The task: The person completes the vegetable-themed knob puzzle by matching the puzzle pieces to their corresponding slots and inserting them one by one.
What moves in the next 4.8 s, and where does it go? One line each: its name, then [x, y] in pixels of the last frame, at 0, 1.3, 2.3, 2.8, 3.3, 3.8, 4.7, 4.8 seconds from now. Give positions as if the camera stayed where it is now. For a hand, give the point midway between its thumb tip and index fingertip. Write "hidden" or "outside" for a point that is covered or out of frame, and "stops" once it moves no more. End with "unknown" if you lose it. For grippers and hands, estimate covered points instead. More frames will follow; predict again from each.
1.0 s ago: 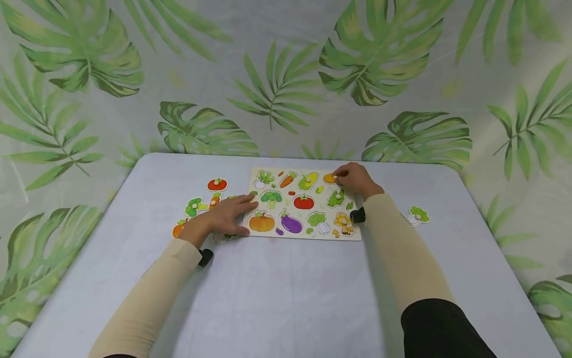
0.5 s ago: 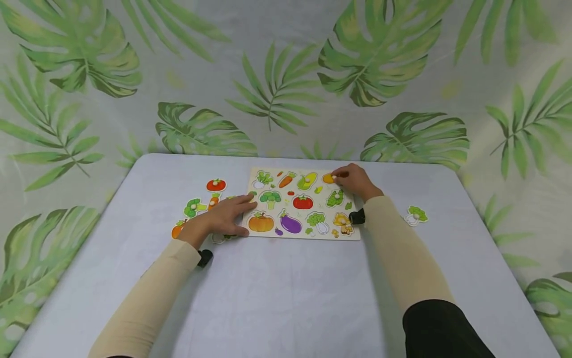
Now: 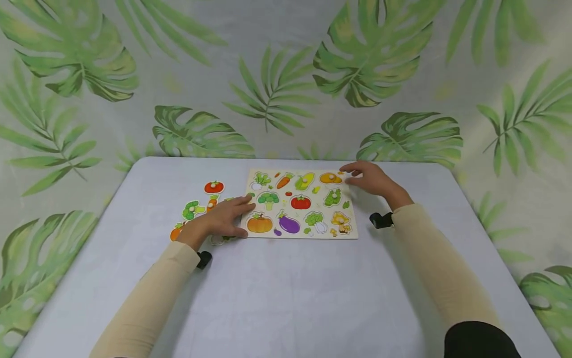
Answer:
green and white cabbage puzzle piece: hidden [411, 214] [410, 213] [408, 214] [398, 205] [368, 200] [317, 219] [316, 220]
right hand: [347, 176] [412, 215] [412, 215] [411, 215] [401, 206] [371, 202] [322, 219] [321, 221]

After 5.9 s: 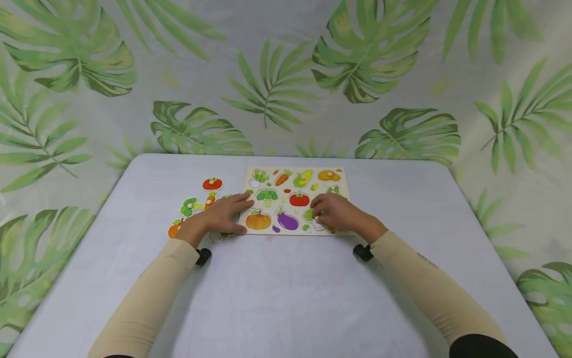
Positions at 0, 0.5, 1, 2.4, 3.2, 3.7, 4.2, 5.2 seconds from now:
right hand: [318, 220] [316, 220] [317, 220] [350, 212] stops

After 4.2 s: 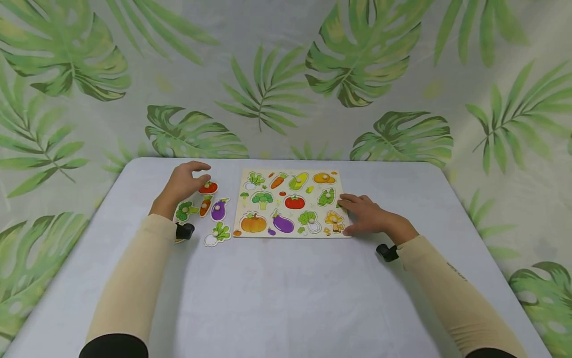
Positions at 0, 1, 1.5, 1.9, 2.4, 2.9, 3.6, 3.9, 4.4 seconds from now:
red tomato puzzle piece: [208, 187] [209, 187] [210, 187] [214, 183] [234, 189] [262, 198] [293, 203] stops
left hand: [216, 173] [214, 186] [214, 186] [218, 182] [238, 188] [267, 198] [295, 201] stops

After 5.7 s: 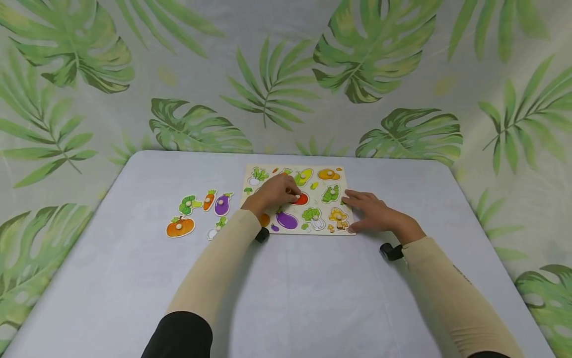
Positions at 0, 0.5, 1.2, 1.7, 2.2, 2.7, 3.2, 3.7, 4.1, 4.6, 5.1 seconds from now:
purple eggplant puzzle piece: [223, 204] [223, 204] [223, 204] [222, 206] [222, 206] [228, 200] [237, 199] [248, 201] [271, 212] [284, 220] [287, 221]
left hand: [304, 197] [284, 187] [233, 197] [228, 201] [229, 203] [231, 200] [240, 200] [251, 202] [272, 211] [288, 217] [290, 220]

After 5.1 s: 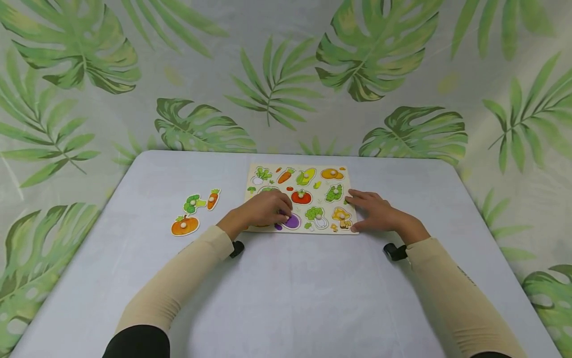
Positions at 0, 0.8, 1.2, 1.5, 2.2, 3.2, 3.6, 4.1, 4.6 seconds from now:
left hand: [293, 219] [294, 218] [294, 218] [294, 218] [272, 202] [218, 195] [219, 198] [218, 199] [223, 190]

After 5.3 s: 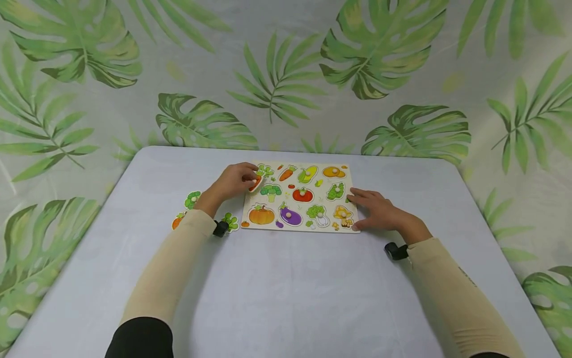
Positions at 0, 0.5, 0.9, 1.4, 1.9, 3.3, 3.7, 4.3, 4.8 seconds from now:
orange carrot puzzle piece: [256, 183] [275, 179] [280, 177] [287, 175] stops
left hand: [261, 181] [279, 179] [285, 176] [291, 175] [291, 174] [288, 172] [278, 166] [241, 169] [204, 191]

